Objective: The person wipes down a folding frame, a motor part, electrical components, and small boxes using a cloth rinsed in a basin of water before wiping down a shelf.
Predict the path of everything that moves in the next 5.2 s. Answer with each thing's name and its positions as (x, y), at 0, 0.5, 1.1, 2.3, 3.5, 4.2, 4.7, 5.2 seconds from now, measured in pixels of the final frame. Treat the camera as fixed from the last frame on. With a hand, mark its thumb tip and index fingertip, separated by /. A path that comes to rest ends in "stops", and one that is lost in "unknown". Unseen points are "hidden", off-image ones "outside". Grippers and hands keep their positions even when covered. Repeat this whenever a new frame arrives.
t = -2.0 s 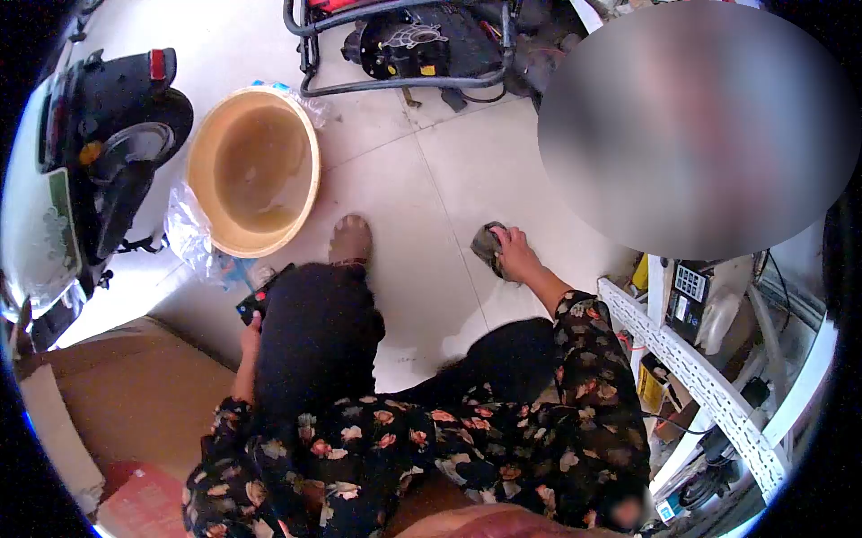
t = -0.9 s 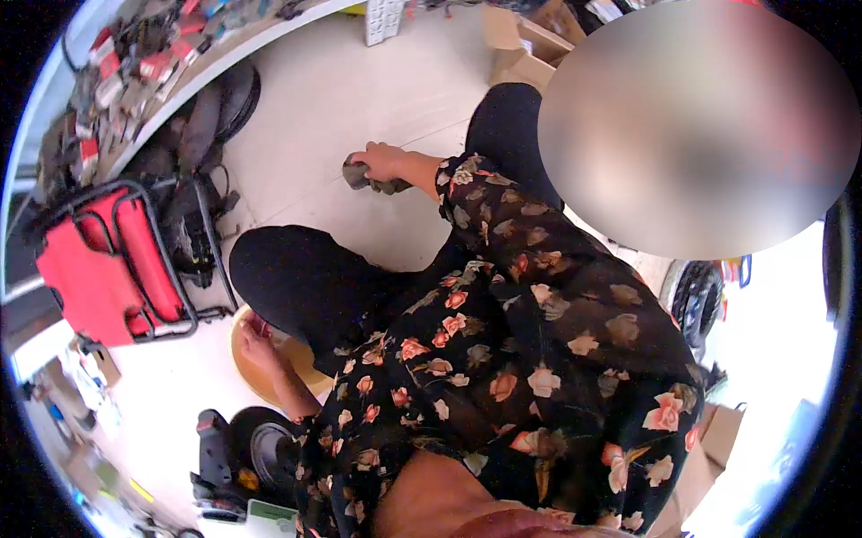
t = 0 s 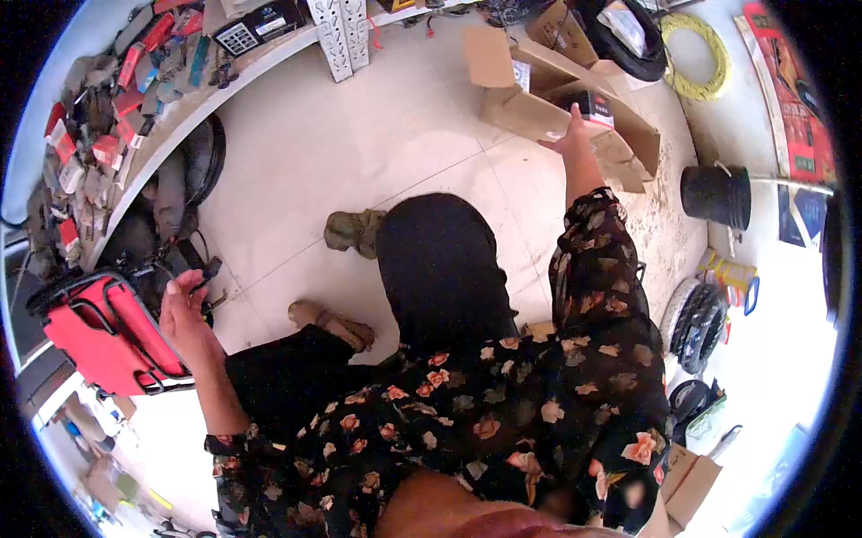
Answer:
long open cardboard box: (566, 105) (551, 92) (419, 102) (424, 54) stops
left hand: (171, 286)/(191, 276) (193, 269)/(214, 268) (194, 284)/(214, 280) (165, 297)/(153, 265) (106, 492)/(86, 482) (190, 198)/(179, 193) (172, 260)/(148, 262) (180, 269)/(185, 274)
right hand: (573, 100)/(565, 112) (537, 123)/(552, 121) (443, 121)/(467, 103) (435, 127)/(421, 115) (218, 215)/(211, 202) (313, 235)/(279, 216) (312, 242)/(282, 223) (307, 236)/(287, 217)

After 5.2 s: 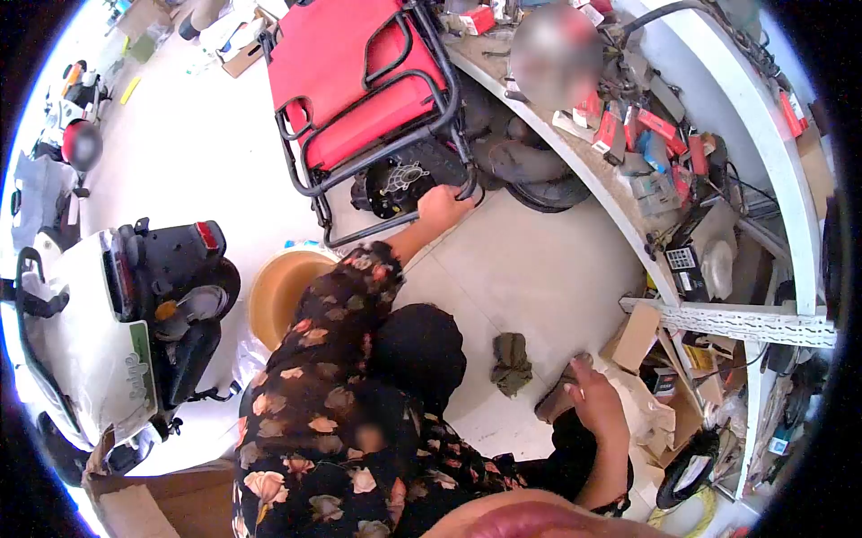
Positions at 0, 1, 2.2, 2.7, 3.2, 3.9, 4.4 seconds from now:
red folding chair with black frame: (364, 101) (292, 107) (299, 142) (297, 146) (325, 100) (283, 158) (362, 184)
left hand: (471, 201)/(459, 202) (222, 169)/(225, 206) (298, 327)/(303, 324) (287, 353)/(286, 331) (186, 191)/(205, 104) (186, 141)/(204, 131) (337, 130)/(341, 149)
right hand: (571, 390)/(577, 363) (560, 364)/(561, 340) (257, 335)/(318, 271) (271, 350)/(322, 283) (312, 274)/(362, 234) (314, 374)/(336, 319) (536, 307)/(540, 264)

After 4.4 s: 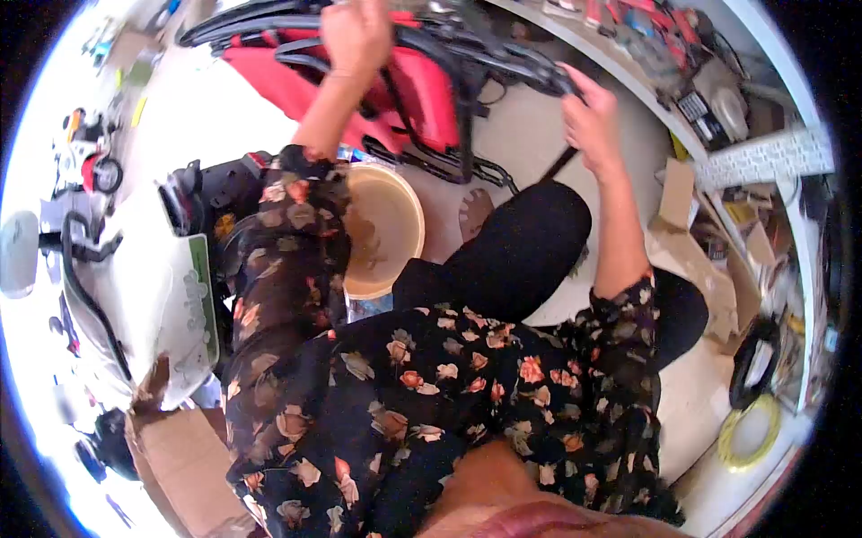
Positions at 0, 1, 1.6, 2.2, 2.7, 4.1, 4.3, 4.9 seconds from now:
red folding chair with black frame: (397, 83) (432, 78) (435, 87) (427, 86) (474, 89) (482, 95) (479, 98) (480, 109)
left hand: outside/(381, 16) (644, 119)/(618, 101) (638, 139)/(614, 129) (628, 96)/(617, 79) (650, 50)/(627, 37) (567, 169)/(578, 153) (572, 173)/(585, 157) (563, 217)/(578, 203)
right hand: (565, 99)/(557, 69) (696, 147)/(685, 142) (705, 126)/(697, 134) (700, 113)/(696, 122) (703, 127)/(694, 142) (675, 108)/(673, 111) (673, 113)/(670, 110) (583, 241)/(582, 235)

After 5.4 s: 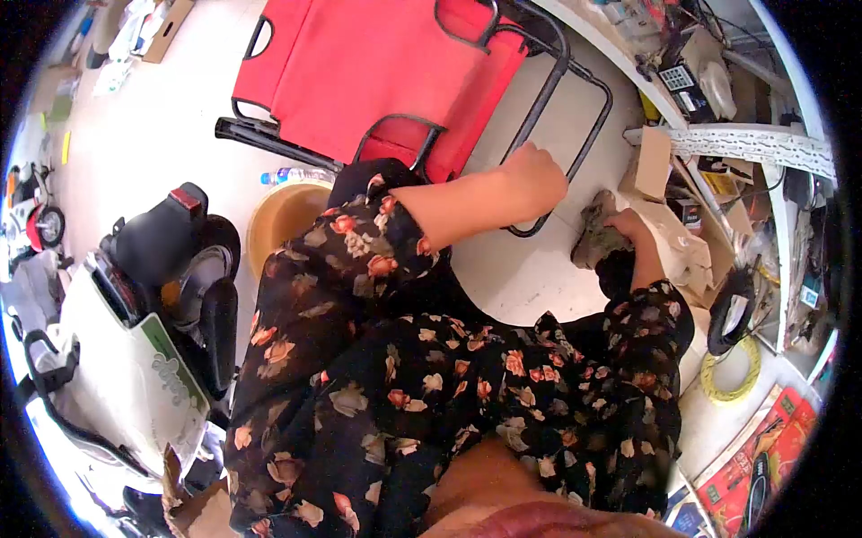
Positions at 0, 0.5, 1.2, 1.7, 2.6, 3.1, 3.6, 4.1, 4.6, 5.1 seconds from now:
olive green cloth: (597, 231) (565, 139) (374, 108) (440, 46) (343, 42) (316, 59) (342, 118) (424, 35) (412, 105) (423, 111)
red folding chair with black frame: (397, 81) (375, 73) (375, 73) (390, 80) (396, 75) (389, 76) (390, 78) (401, 71) (392, 73) (398, 65)
left hand: (540, 192)/(544, 185) (581, 124)/(563, 74) (403, 121)/(408, 100) (469, 56)/(468, 41) (341, 40)/(340, 25) (314, 47)/(302, 37) (343, 125)/(341, 107) outside (420, 106)/(422, 90) (418, 130)/(425, 119)
right hand: (603, 218)/(611, 214) (583, 140)/(588, 116) (461, 127)/(480, 111) (430, 132)/(442, 123) (429, 137)/(446, 129) (428, 137)/(438, 134) (429, 138)/(446, 128) (428, 139)/(453, 126) (427, 143)/(449, 129) (429, 141)/(436, 130)

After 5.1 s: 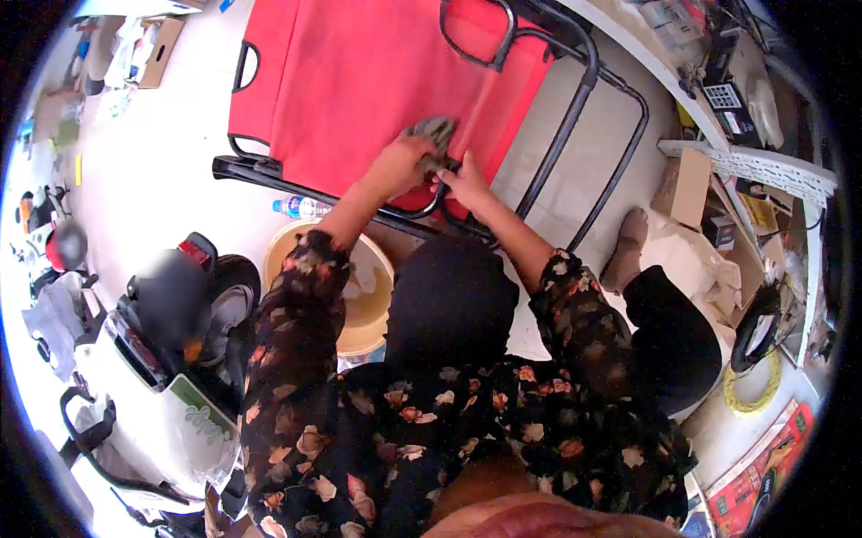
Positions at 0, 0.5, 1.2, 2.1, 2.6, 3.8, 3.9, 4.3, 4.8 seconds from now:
olive green cloth: (431, 141) (343, 213) hidden (338, 257) (304, 251) (326, 222) (321, 224) (340, 266) (296, 252)
red folding chair with black frame: (397, 87) (368, 109) (412, 122) (430, 188) (333, 185) (307, 180) (303, 185) (298, 173) (269, 228)
left hand: (427, 161)/(434, 148) (356, 236)/(341, 221) (402, 230)/(387, 221) (324, 220)/(303, 207) (286, 195)/(268, 183) (381, 213)/(370, 211) (378, 217)/(367, 212) (344, 224)/(333, 213) (258, 211)/(247, 198)
right hand: (441, 170)/(449, 154) (430, 178)/(427, 171) (530, 175)/(569, 151) (528, 186)/(508, 167) (442, 151)/(437, 142) (590, 191)/(605, 190) (582, 199)/(578, 201) (590, 202)/(567, 213) (481, 226)/(490, 221)

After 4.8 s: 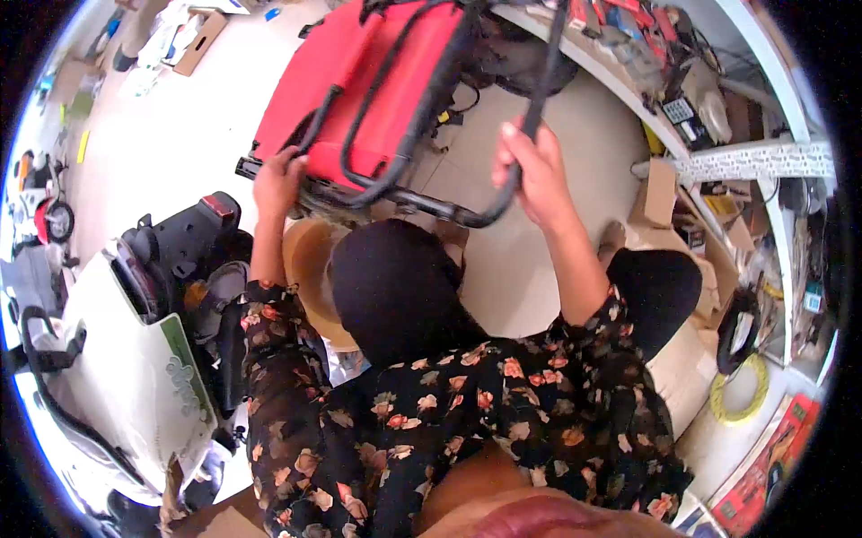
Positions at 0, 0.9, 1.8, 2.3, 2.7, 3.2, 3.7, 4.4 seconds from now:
olive green cloth: (323, 208) (316, 225) (316, 183) (203, 109) (413, 160) (513, 213) (515, 199) (515, 199)
red folding chair with black frame: (377, 94) (270, 85) (236, 104) (248, 98) stops
left hand: (304, 159)/(293, 151) (280, 193)/(276, 192) (274, 159)/(302, 153) (169, 107)/(183, 91) (390, 128)/(403, 126) outside (331, 40)/outside (332, 72)/(342, 59)
right hand: (507, 128)/(511, 132) (289, 103)/(295, 103) (283, 148)/(281, 156) (394, 137)/(388, 132) (439, 142)/(423, 151) (523, 207)/(526, 197) (565, 152)/(554, 142) (592, 182)/(585, 163)

